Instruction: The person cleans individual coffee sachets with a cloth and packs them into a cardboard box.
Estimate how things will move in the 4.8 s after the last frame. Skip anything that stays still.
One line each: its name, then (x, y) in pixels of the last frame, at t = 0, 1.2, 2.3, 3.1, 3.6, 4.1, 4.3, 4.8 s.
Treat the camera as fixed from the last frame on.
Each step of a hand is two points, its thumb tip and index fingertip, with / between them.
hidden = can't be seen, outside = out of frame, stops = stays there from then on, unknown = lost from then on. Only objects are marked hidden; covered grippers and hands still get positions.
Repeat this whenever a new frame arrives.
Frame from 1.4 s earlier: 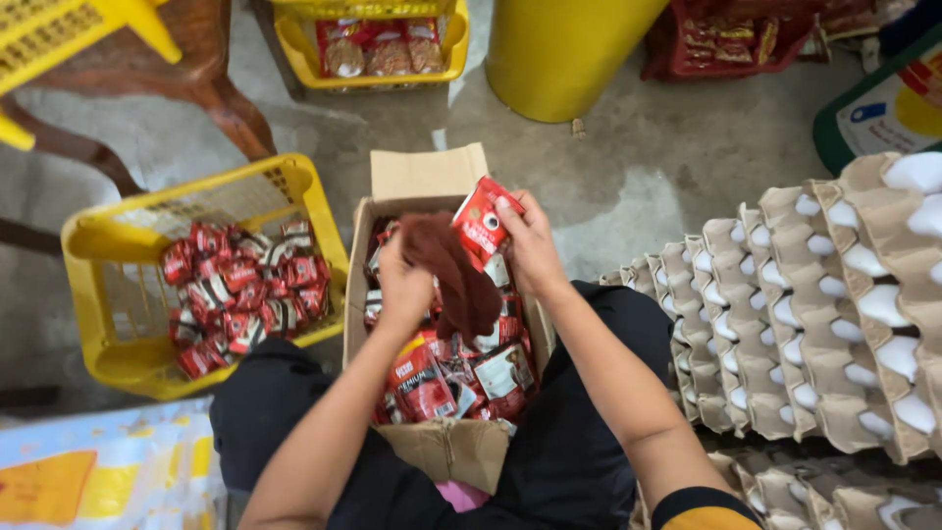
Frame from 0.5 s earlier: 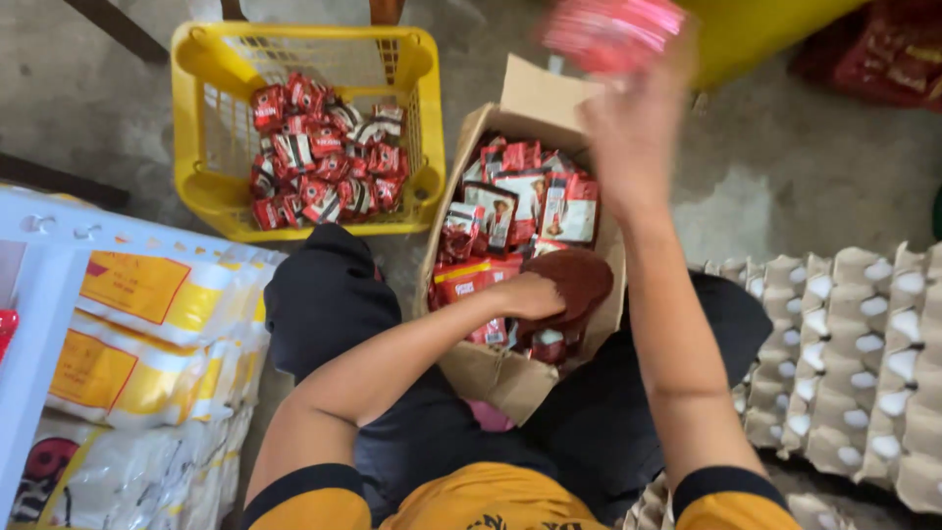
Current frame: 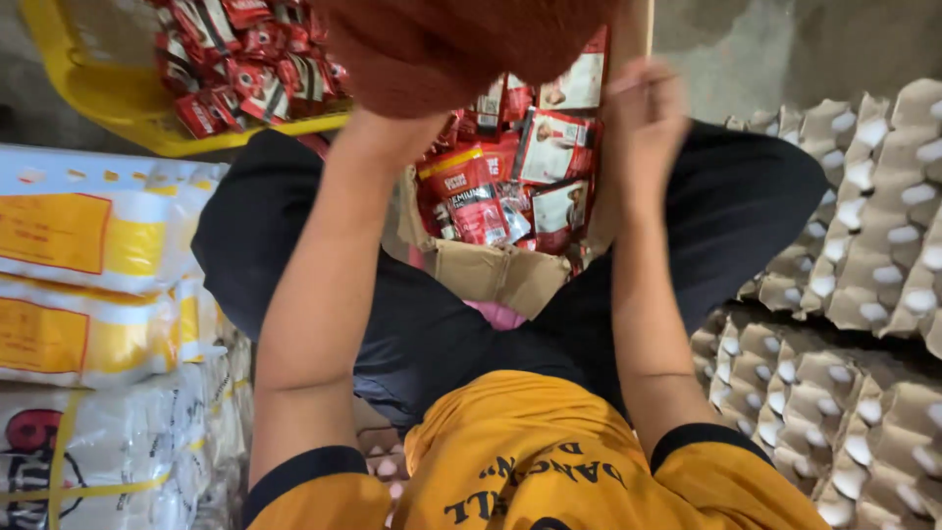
brown cloth: (449, 44) (445, 18) (498, 57) (492, 65) (500, 45) (486, 59) (508, 48) (562, 82)
red Nescafe coffee sachet: hidden outside outside (562, 4) (576, 19) (560, 39) (598, 15) outside
left hand: (479, 82)/(492, 67) outside (529, 64)/(523, 25) (567, 43)/(553, 3) (572, 55)/(573, 6) (522, 71)/(501, 11) (563, 32)/outside (584, 128)/(602, 57)
right hand: (622, 80)/(631, 77) (524, 59)/outside (593, 16)/outside (583, 33)/outside (563, 57)/outside (603, 4)/(559, 25) outside outside/(576, 17)

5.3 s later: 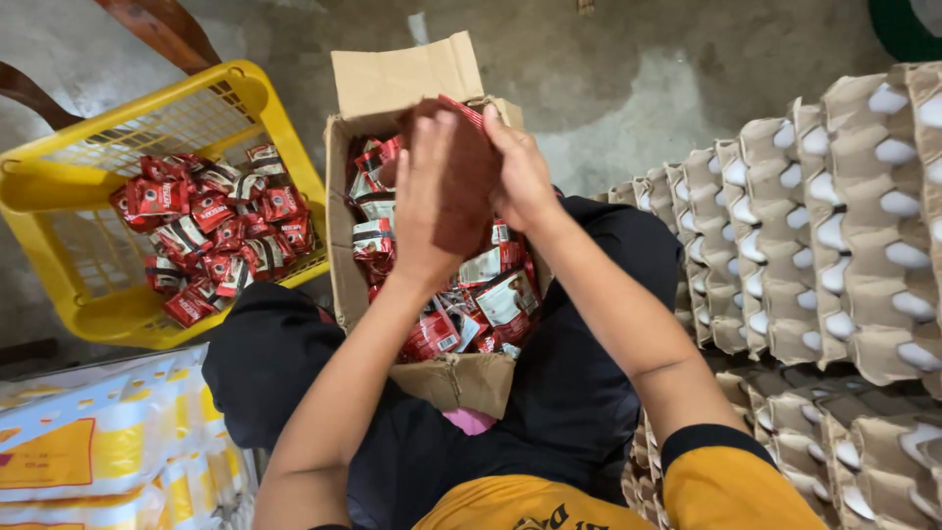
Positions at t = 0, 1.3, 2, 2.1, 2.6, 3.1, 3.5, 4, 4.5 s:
brown cloth: (461, 177) (409, 173) (454, 180) (465, 213) (428, 165) (421, 182) (441, 116) (464, 154) (472, 226)
red Nescafe coffee sachet: (465, 118) (464, 172) (469, 115) (464, 124) (451, 163) (462, 177) (442, 156) (411, 173) (371, 148)
left hand: (483, 193)/(464, 132) (410, 173)/(386, 121) (480, 199)/(477, 150) (440, 170)/(438, 119) (420, 168)/(421, 120) (394, 144)/(360, 136) (482, 187)/(415, 123) (382, 139)/(415, 126) (323, 136)/(380, 132)
right hand: (489, 113)/(453, 123) (472, 118)/(448, 135) (496, 95)/(450, 99) (503, 99)/(453, 96) (460, 129)/(427, 131) (488, 113)/(438, 118) (478, 118)/(458, 102) (475, 135)/(492, 89) (475, 146)/(473, 126)

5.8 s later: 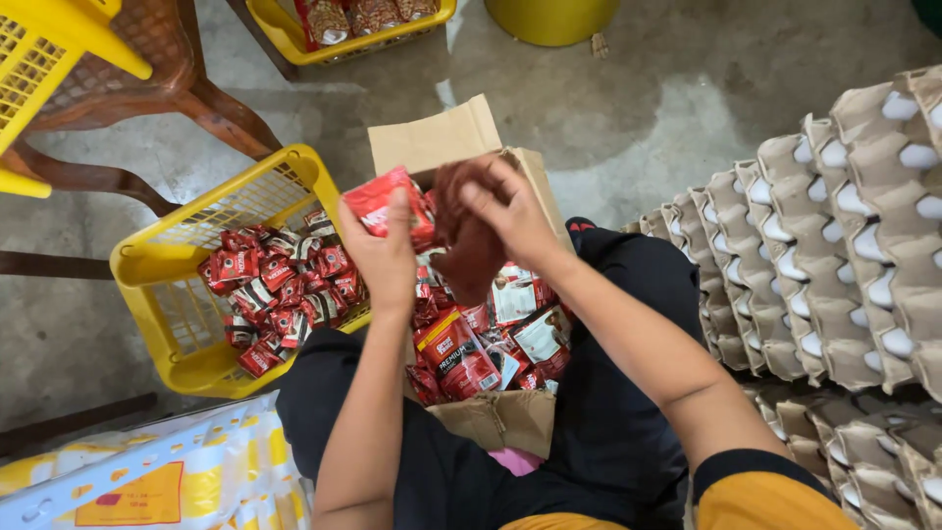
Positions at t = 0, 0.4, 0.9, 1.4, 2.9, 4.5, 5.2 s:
brown cloth: (471, 236) (484, 227) (507, 187) (494, 179) hidden (468, 203) (459, 234)
red Nescafe coffee sachet: (390, 209) (408, 214) (469, 228) (461, 237) hidden hidden hidden
red Nescafe coffee sachet: hidden hidden hidden hidden hidden (473, 408) (389, 231)
left hand: (395, 189)/(380, 184) (390, 204)/(374, 191) (472, 236)/(457, 207) (453, 239)/(445, 213) (416, 281)/(421, 248) (562, 504)/(563, 427) (400, 231)/(373, 208)
right hand: (464, 190)/(455, 174) (469, 173)/(466, 162) (495, 136)/(489, 121) (483, 147)/(477, 143) unknown

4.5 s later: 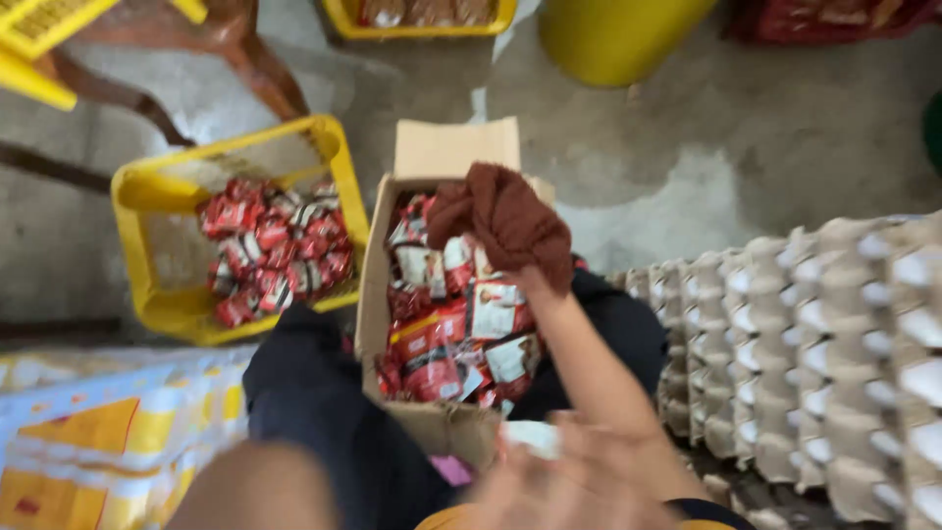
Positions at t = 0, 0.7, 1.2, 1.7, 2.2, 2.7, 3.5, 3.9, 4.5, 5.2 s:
brown cloth: (505, 221) (491, 248) (522, 231) (542, 225) (481, 262) (474, 249) (447, 260) (441, 240) (499, 207) (505, 245)
red Nescafe coffee sachet: (530, 440) (427, 229) (444, 226) (447, 226) (437, 237) (421, 223) (407, 233) (406, 228) (434, 216) (471, 250)
left hand: outside/(620, 481) (438, 232)/(417, 203) (455, 245)/(435, 214) (438, 243)/(430, 209) (450, 243)/(428, 227) (406, 220)/(401, 206) (402, 220)/(402, 230) (373, 227)/(375, 230) (430, 243)/(414, 223) (455, 269)/(441, 256)
right hand: (502, 219)/(477, 198) (447, 238)/(457, 213) (468, 237)/(484, 190) (491, 223)/(504, 195) (494, 211)/(476, 209) (482, 230)/(475, 211) (445, 249)/(447, 233) (491, 222)/(441, 202) (564, 180)/(518, 164) (537, 171)/(510, 183)

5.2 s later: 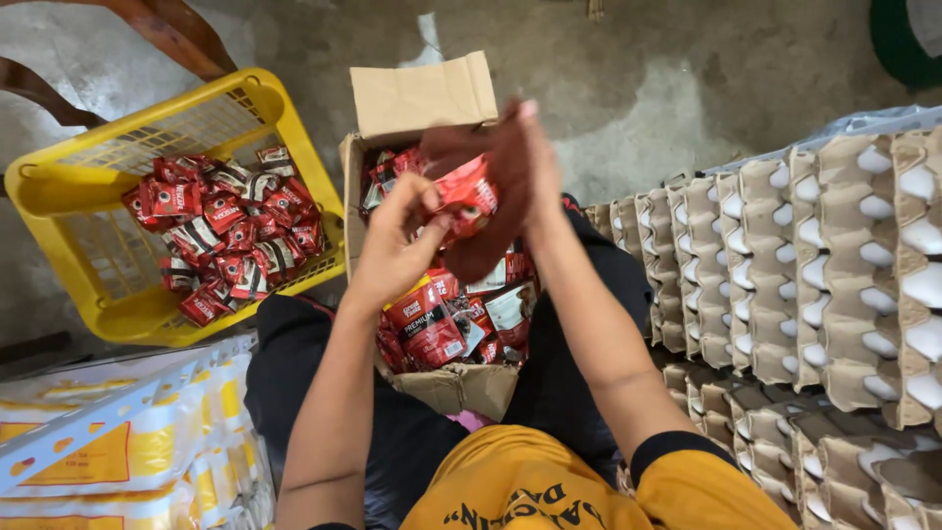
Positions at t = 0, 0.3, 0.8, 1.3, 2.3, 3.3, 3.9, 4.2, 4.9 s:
brown cloth: (489, 188) (490, 172) (463, 196) (459, 190) (459, 195) (463, 198) (443, 233) (451, 223) (450, 186)
red Nescafe coffee sachet: (462, 199) (405, 171) (430, 190) (429, 209) (389, 187) (430, 208) (396, 194) (417, 194) (403, 191)
left hand: (446, 222)/(432, 209) (395, 188)/(388, 198) (417, 183)/(427, 162) (412, 184)/(417, 187) (404, 189)/(381, 163) (426, 189)/(411, 157) (381, 176)/(375, 160) (411, 177)/(401, 162) (419, 190)/(391, 162)
right hand: (517, 103)/(487, 120) (513, 146)/(484, 135) (455, 176)/(445, 154) (449, 178)/(438, 152) (493, 141)/(468, 138) (453, 192)/(441, 188) (428, 236)/(412, 182) (443, 201)/(434, 176) (490, 161)/(447, 134)

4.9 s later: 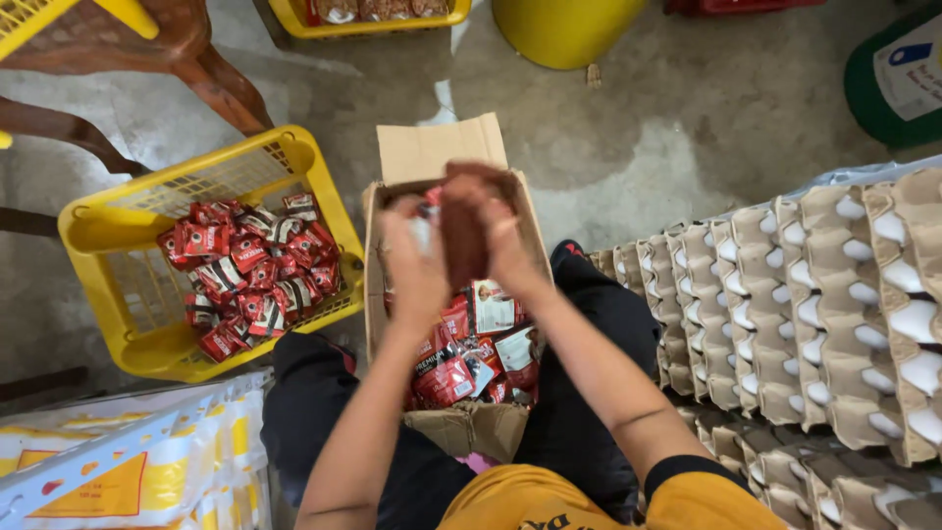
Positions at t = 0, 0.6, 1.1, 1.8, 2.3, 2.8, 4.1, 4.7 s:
brown cloth: (467, 224) (492, 245) (479, 269) (496, 255) (487, 246) (474, 248) (511, 244) (441, 222)
red Nescafe coffee sachet: (422, 228) (444, 229) (460, 224) (466, 248) (442, 215) (442, 225) hidden hidden
left hand: (437, 227)/(412, 202) (445, 226)/(431, 202) (485, 235)/(435, 184) (491, 269)/(485, 229) (465, 236)/(449, 200) (449, 225)/(441, 215) (405, 285)/(401, 275) (461, 238)/(460, 213)
right hand: (503, 202)/(464, 177) (511, 174)/(495, 192) (480, 195)/(466, 197) (491, 199)/(489, 194) (477, 203)/(468, 176) (471, 212)/(459, 201) (534, 245)/(528, 214) (460, 235)/(460, 202)

